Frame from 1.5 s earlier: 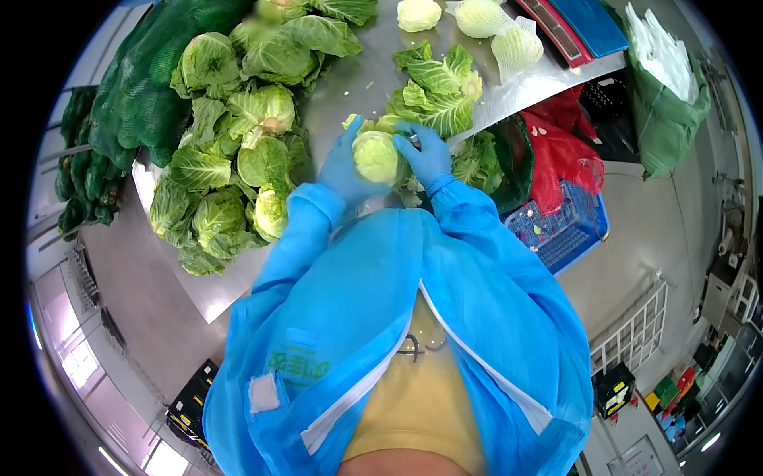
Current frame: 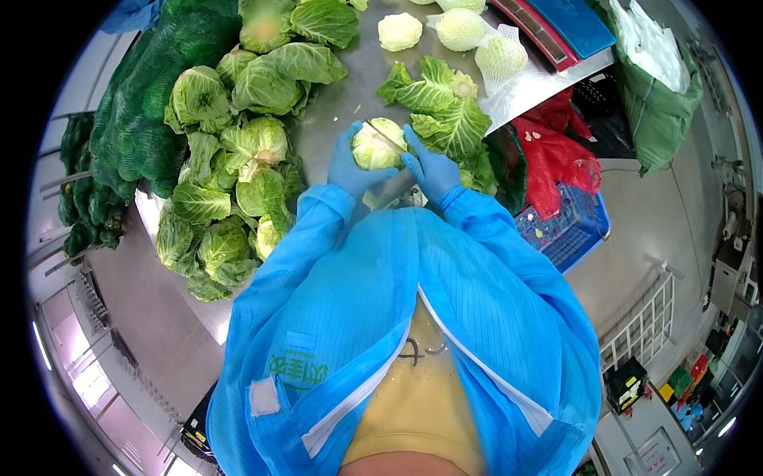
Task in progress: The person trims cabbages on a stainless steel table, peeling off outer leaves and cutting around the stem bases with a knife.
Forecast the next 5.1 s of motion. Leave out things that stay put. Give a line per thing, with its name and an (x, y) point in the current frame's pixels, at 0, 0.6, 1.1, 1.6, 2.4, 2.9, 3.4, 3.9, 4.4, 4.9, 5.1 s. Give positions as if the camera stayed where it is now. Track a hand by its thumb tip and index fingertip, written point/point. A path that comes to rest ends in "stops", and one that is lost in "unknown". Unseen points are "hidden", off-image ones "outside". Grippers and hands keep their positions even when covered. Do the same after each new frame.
pale green cabbage head: (379, 144) (383, 144) (378, 153) (366, 166) (365, 166) (358, 177) (359, 150) (365, 144) stops
small curved knife: (389, 139) (410, 133) (414, 139) (391, 104) (382, 137) (433, 133) (481, 144) (394, 145) (387, 139) (392, 134) (391, 128)
light green cabbage leaf: hidden hidden hidden hidden (383, 157) (400, 145) (444, 188) (461, 179) stops
left hand: (395, 174)/(359, 126) (398, 169)/(358, 128) (392, 182)/(358, 135) (380, 191)/(357, 138) (376, 196)/(342, 148) (363, 207)/(334, 157) (363, 187)/(333, 131) (379, 171)/(334, 118) (382, 174)/(345, 124) (381, 172)/(343, 126) (381, 176)/(340, 132)
right hand: (403, 158)/(409, 129) (410, 142)/(416, 123) (398, 142)/(409, 127) (392, 119)/(403, 119) (387, 158)/(396, 141) (427, 138)/(433, 134) (475, 155)/(487, 142) (396, 157)/(398, 137) (390, 155)/(392, 134) (395, 144)/(396, 133) (392, 142)/(398, 125)

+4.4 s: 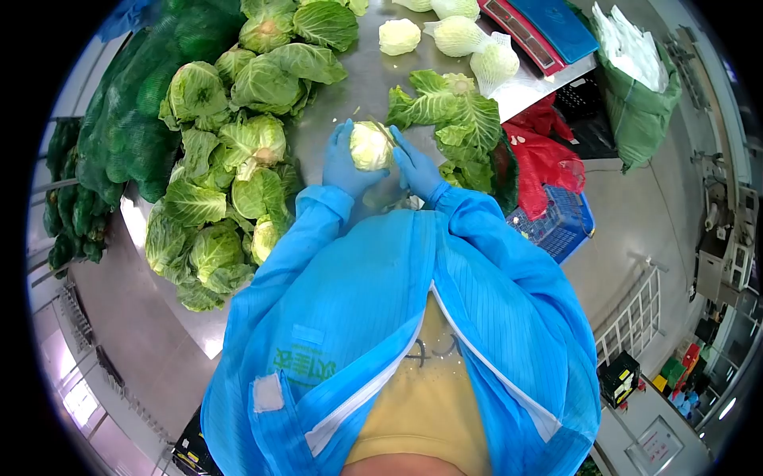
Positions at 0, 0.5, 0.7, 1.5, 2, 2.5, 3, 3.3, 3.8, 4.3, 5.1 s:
pale green cabbage head: (371, 145) (371, 146) (371, 148) (358, 172) (357, 157) (377, 156) (377, 155) (379, 154) (380, 153) (376, 160) (373, 169)
small curved knife: (389, 138) (392, 135) (393, 128) (428, 125) (416, 135) (401, 147) (394, 151) (390, 147) (394, 129) (394, 140) (436, 113)
broad pale cabbage leaf: hidden hidden (388, 134) (393, 135) (445, 140) (448, 142) (448, 142) (448, 142) (448, 142) (448, 142) hidden
whitish cabbage leaf with stem base: hidden hidden hidden hidden hidden hidden hidden hidden hidden (400, 142) (412, 121)
left hand: (384, 172)/(349, 122) (383, 171)/(347, 125) (383, 175)/(343, 130) (361, 201)/(335, 149) (375, 183)/(323, 154) (384, 186)/(370, 128) (392, 181)/(353, 130) (389, 180)/(358, 125) (387, 180)/(354, 125) (388, 187)/(352, 131) (358, 201)/(363, 140)
right hand: (393, 153)/(394, 134) (396, 144)/(395, 134) (395, 140)/(399, 125) (416, 135)/(418, 135) (460, 147)/(482, 138) (399, 150)/(402, 139) (397, 167)/(401, 143) (397, 161)/(401, 138) (403, 147)/(402, 135) (400, 155)/(403, 134) (426, 118)/(434, 111)

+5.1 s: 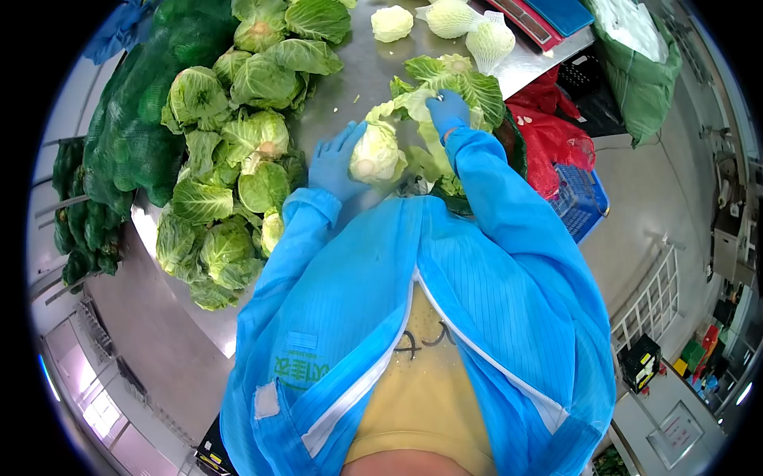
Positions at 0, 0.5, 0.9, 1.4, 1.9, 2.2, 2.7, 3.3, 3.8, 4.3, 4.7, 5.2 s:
small curved knife: (436, 95) (372, 109) (445, 97) (414, 119) (400, 132) (387, 119) (407, 134) (385, 131) (455, 135) (406, 129) (371, 122) (413, 132)
left hand: (363, 187)/(363, 125) (366, 182)/(360, 137) (392, 188)/(351, 133) (398, 173)/(385, 131) (392, 171)/(354, 120) (397, 172)/(363, 115) (392, 175)/(372, 116) (387, 170)/(355, 106) (386, 181)/(378, 122) (386, 178)/(375, 122) (388, 178)/(373, 125) (390, 178)/(368, 123)
right hand: (427, 101)/(434, 94) (372, 130)/(375, 123) (444, 124)/(450, 110) (411, 129)/(415, 126) (391, 136)/(397, 119) (386, 147)/(395, 129) (392, 146)/(396, 135) (392, 156)/(389, 133) (433, 141)/(444, 131) (383, 140)/(388, 128) (378, 156)/(385, 128) (391, 149)/(404, 132)

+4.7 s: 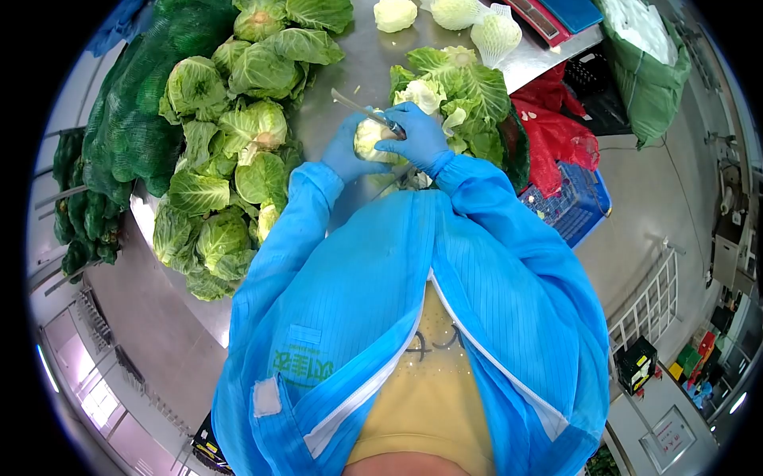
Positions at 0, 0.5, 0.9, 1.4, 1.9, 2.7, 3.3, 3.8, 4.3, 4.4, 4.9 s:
pale green cabbage head: (376, 139) (377, 137) (362, 140) (360, 141) (363, 139) (367, 136) (368, 139) (361, 141) (354, 144) stops
small curved knife: (371, 113) (413, 124) (409, 129) (372, 138) (376, 134) (381, 126) (396, 125) (413, 114) (387, 100) (375, 102) (372, 111)
left hand: (387, 170)/(372, 116) (389, 171)/(367, 114) (377, 161)/(326, 123) (377, 165)/(335, 122) stops
right hand: (377, 148)/(385, 120) (390, 142)/(404, 124) (403, 142)/(410, 124) (383, 152)/(388, 123) (383, 146)/(388, 121) (386, 137)/(392, 118) (384, 128)/(394, 115) (395, 124)/(396, 112) (381, 124)/(392, 103) (369, 130)/(373, 117) (378, 136)/(378, 122)

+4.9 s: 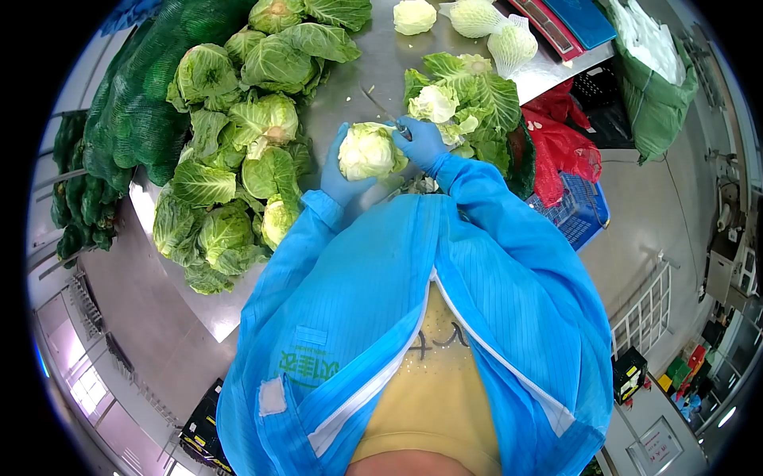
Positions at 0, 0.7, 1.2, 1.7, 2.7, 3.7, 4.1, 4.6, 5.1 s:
small curved knife: (386, 113) (381, 134) (420, 89) (383, 129) (430, 99) (385, 119) (400, 105) (363, 118) (412, 113)
left hand: (375, 180)/(346, 126) (393, 155)/(359, 126) (391, 161)/(353, 127) (389, 166)/(351, 129) (387, 171)/(346, 132) (392, 164)/(354, 126) stops
right hand: (391, 138)/(392, 124) (396, 151)/(395, 133) (423, 113)/(426, 103) (389, 154)/(386, 126) (430, 118)/(437, 112) (390, 146)/(394, 118) (385, 125)/(391, 110) (377, 145)/(386, 131) (396, 124)/(405, 112)

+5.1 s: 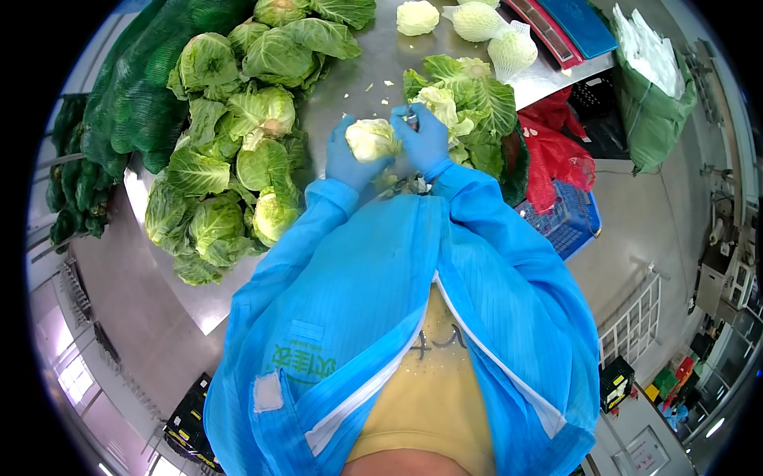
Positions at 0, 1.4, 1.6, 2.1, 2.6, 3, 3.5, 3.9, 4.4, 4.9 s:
pale green cabbage head: (372, 139) (369, 131) (374, 128) (389, 135) (361, 127) (358, 139) (362, 142) (343, 140) (357, 138) (367, 140)
small curved knife: (409, 112) (476, 111) (463, 115) (432, 135) (445, 112) (418, 126) (383, 116) (419, 123) (393, 128) (382, 131)
left hand: (390, 160)/(348, 118) (331, 128)/(375, 116) (339, 126)/(385, 118) (385, 162)/(369, 98) (326, 118)/(376, 106) (366, 148)/(336, 110) (367, 168)/(325, 121) (329, 136)/(332, 126) (375, 154)/(333, 113) (385, 165)/(340, 118)
right hand: (392, 122)/(402, 111) (455, 135)/(470, 115) (443, 136)/(451, 115) (439, 127)/(403, 139) (428, 113)/(417, 110) (408, 132)/(413, 121) (385, 129)/(383, 124) (403, 129)/(399, 120) (390, 136)/(393, 120) (386, 145)/(390, 118)

